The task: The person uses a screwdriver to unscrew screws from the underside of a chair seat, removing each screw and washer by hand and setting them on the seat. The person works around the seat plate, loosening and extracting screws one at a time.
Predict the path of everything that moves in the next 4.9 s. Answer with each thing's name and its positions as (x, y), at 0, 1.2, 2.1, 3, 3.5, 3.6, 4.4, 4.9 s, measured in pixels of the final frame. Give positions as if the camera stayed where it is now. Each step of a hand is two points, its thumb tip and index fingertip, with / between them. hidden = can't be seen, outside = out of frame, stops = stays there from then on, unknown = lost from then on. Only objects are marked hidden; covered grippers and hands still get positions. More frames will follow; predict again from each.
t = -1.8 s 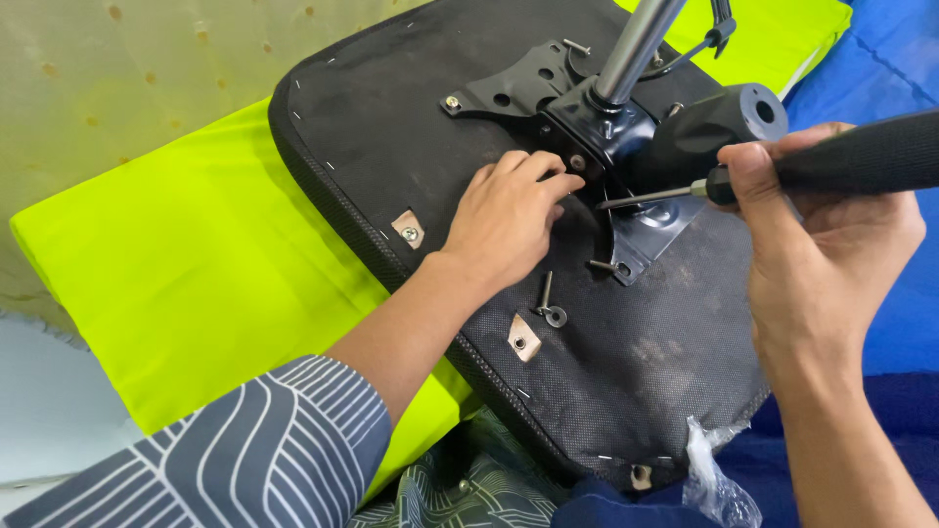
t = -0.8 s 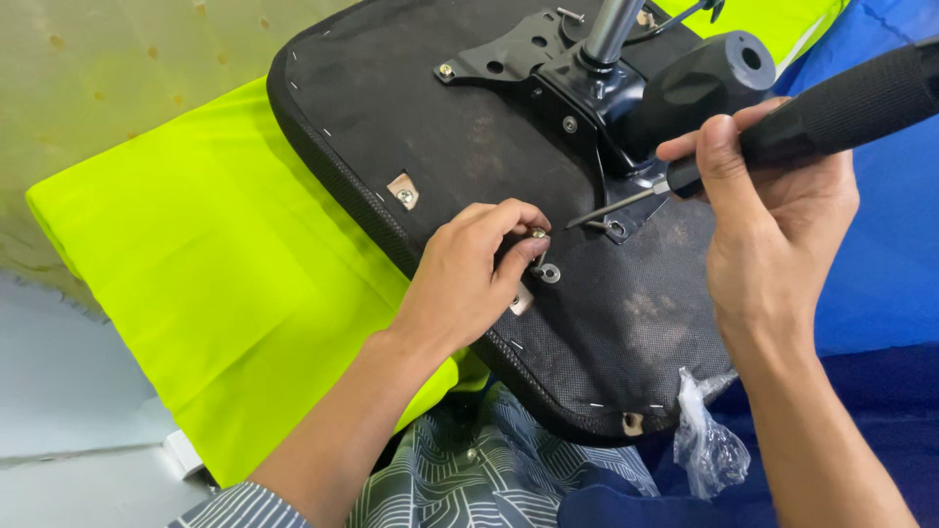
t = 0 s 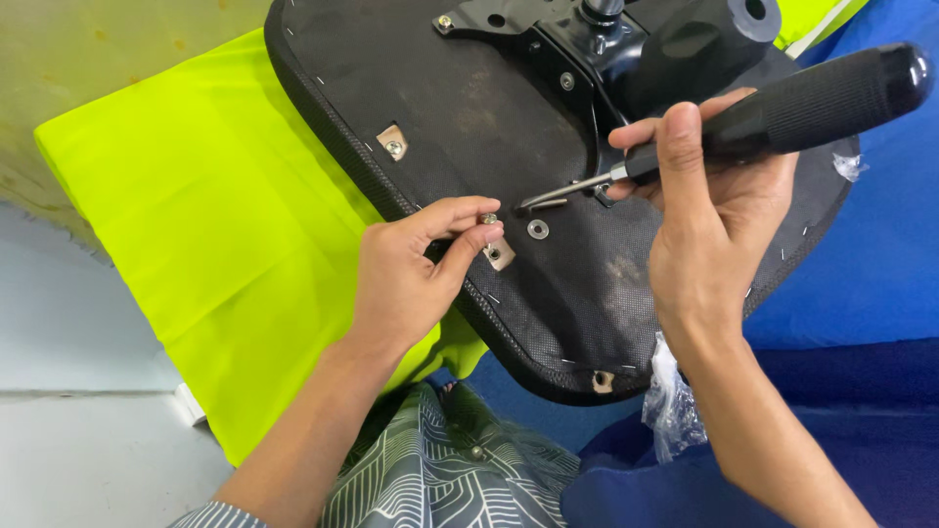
black-handled screwdriver: (734, 131) (743, 115) (620, 84) (549, 105) (570, 85) (564, 80) (568, 79) (603, 81)
small silver screw: (489, 220) (499, 253) (499, 261) (496, 268) (491, 272) (490, 273) (490, 270) hidden
left hand: (491, 230)/(491, 208) (505, 258)/(507, 234) (502, 272)/(498, 251) (505, 277)/(510, 254) (477, 276)/(509, 257) (477, 280)/(513, 259) (486, 277)/(510, 251) (507, 276)/(509, 254)
right hand: (684, 111)/(700, 118) (667, 103)/(695, 106) (563, 174)/(573, 109) (498, 190)/(528, 77) (521, 172)/(516, 98) (499, 179)/(511, 106) (501, 169)/(531, 96) (482, 155)/(538, 94)

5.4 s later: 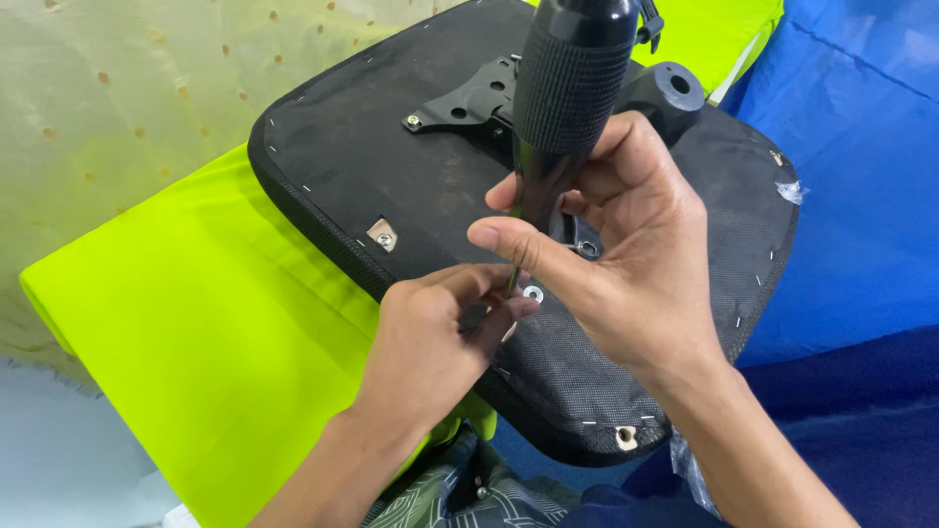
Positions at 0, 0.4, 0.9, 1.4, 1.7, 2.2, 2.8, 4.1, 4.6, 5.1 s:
black-handled screwdriver: (553, 147) (538, 148) (589, 137) (593, 162) (565, 187) (632, 139) (638, 144) (618, 155) (607, 145) (604, 146)
left hand: (514, 312)/(519, 282) (517, 301)/(523, 280) (497, 310)/(539, 286) (527, 283)/(539, 271) (521, 305)/(532, 298) (520, 316)/(514, 301) (504, 317)/(516, 296) (517, 321)/(517, 295) (531, 325)/(524, 291) (514, 311)/(522, 285)
right hand: (491, 231)/(541, 160) (520, 252)/(512, 145) (557, 226)/(568, 105) (525, 230)/(540, 126) (509, 272)/(508, 144) (559, 211)/(564, 136) (580, 191)/(587, 121) (525, 211)/(559, 153) (540, 229)/(560, 160) (559, 225)/(567, 126)

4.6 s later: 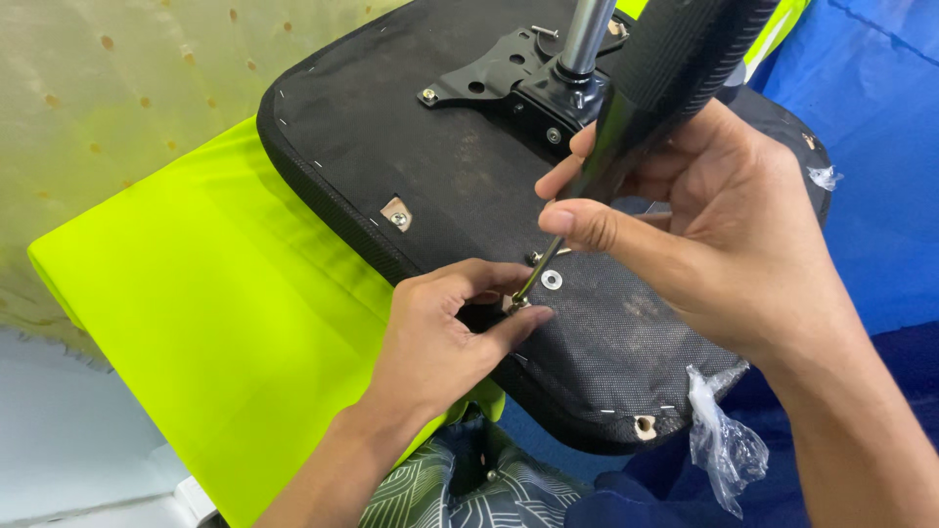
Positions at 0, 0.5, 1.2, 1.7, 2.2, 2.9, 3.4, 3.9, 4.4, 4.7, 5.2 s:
black-handled screwdriver: (628, 125) (625, 125) (598, 126) (655, 154) (628, 135) (607, 141) (612, 129) (626, 127) (643, 152) (624, 139) (628, 132)
left hand: (539, 317)/(532, 280) (521, 302)/(529, 275) (536, 279)/(563, 242) (534, 290)/(569, 259) (567, 289)/(536, 225) (524, 295)/(562, 256) (523, 292)/(563, 250) (546, 287)/(569, 256) (541, 295)/(554, 269) stops
right hand: (552, 216)/(576, 141) (574, 212)/(585, 104) (575, 214)/(584, 92) (549, 242)/(573, 159) (561, 235)/(581, 133) (563, 227)/(578, 130) (590, 218)/(588, 104) (599, 224)/(597, 125) (578, 237)/(600, 163) (600, 221)/(598, 101) (604, 219)/(628, 89)

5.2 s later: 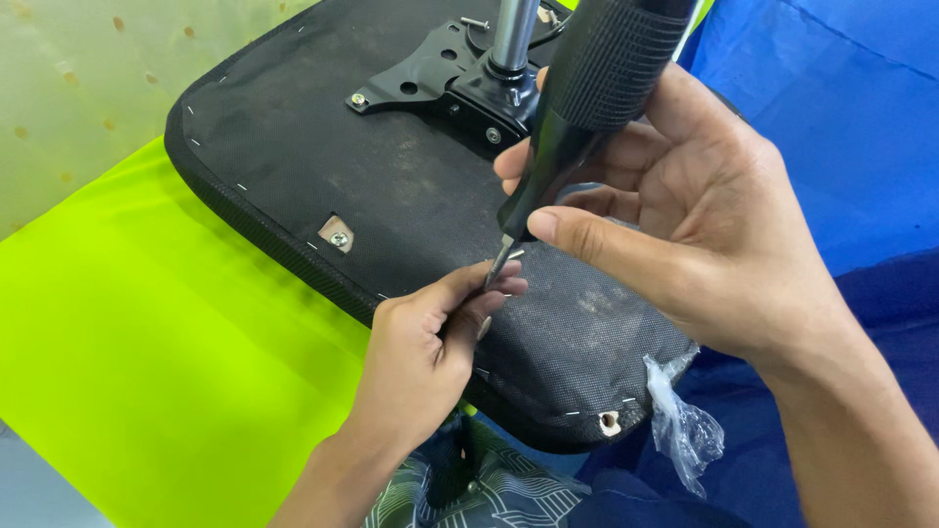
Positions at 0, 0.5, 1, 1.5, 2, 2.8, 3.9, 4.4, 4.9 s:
black-handled screwdriver: (569, 129) (554, 137) (562, 127) (579, 139) (562, 152) (571, 149) (555, 130) (567, 139) (562, 134)
left hand: (494, 300)/(513, 266) (496, 307)/(517, 283) (485, 304)/(526, 278) (475, 314)/(524, 284) (504, 302)/(519, 259) (500, 305)/(511, 256) (488, 298)/(505, 264) (487, 305)/(503, 272) (497, 312)/(507, 269)
right hand: (550, 226)/(563, 88) (531, 239)/(525, 117) (537, 225)/(540, 116) (523, 229)/(534, 135) (515, 239)/(531, 135) (518, 225)/(538, 140) (495, 226)/(497, 152) (513, 243)/(506, 169) (517, 219)/(520, 107)

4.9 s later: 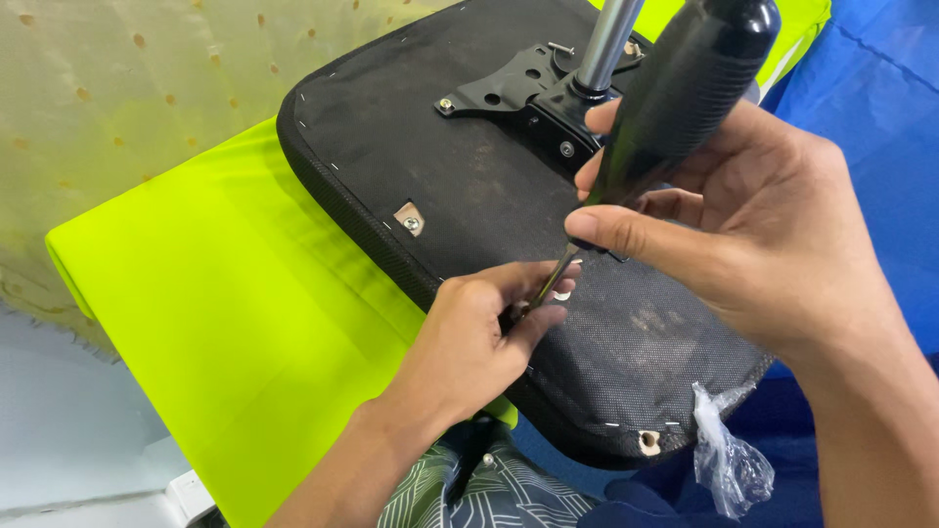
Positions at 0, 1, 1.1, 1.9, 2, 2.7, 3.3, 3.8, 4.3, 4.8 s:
black-handled screwdriver: (643, 151) (621, 143) (619, 145) (618, 158) (640, 168) (639, 173) (641, 171) (624, 175) (609, 190) (620, 189)
left hand: (551, 316)/(564, 278) (543, 303)/(555, 280) (542, 306)/(561, 283) (559, 311)/(573, 270) (558, 301)/(581, 268) (537, 304)/(576, 272) (549, 310)/(568, 286) (561, 320)/(568, 291) (549, 314)/(585, 285) (539, 307)/(573, 278)
right hand: (590, 224)/(605, 125) (610, 224)/(602, 129) (598, 223)/(599, 134) (571, 238)/(580, 185) (573, 240)/(589, 186) (573, 248)/(583, 185) (569, 253)/(586, 174) (576, 260)/(588, 165) (607, 270)/(597, 204) (589, 261)/(574, 162)

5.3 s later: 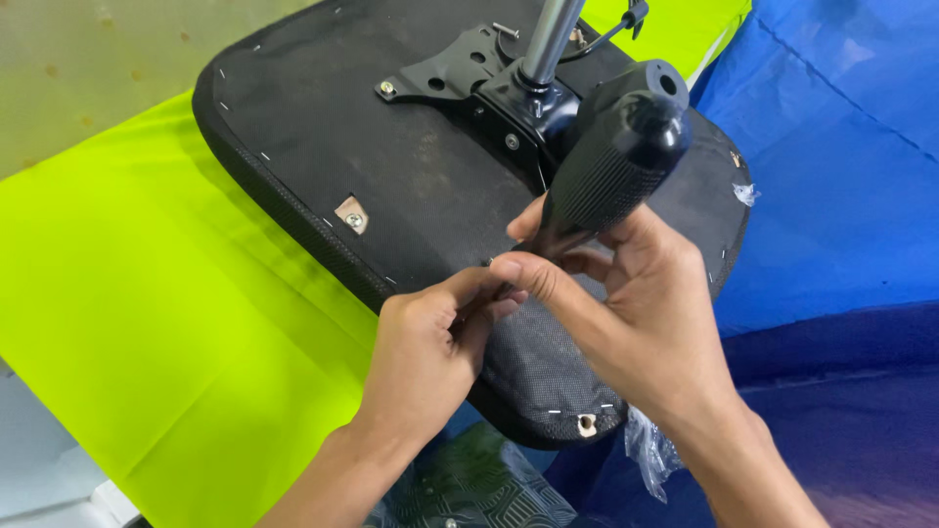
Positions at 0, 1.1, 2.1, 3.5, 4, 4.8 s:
black-handled screwdriver: (584, 205) (551, 188) (557, 189) (577, 164) (586, 170) (541, 188)
left hand: (503, 304)/(517, 273) (492, 328)/(491, 296) (494, 324)/(491, 291) (480, 324)/(477, 295) (480, 333)/(478, 297) (482, 335)/(473, 300)
right hand: (509, 267)/(525, 223) (485, 255)/(495, 209) (491, 248)/(507, 211) (521, 228)/(532, 183) (522, 227)/(546, 178) (494, 266)/(493, 206)

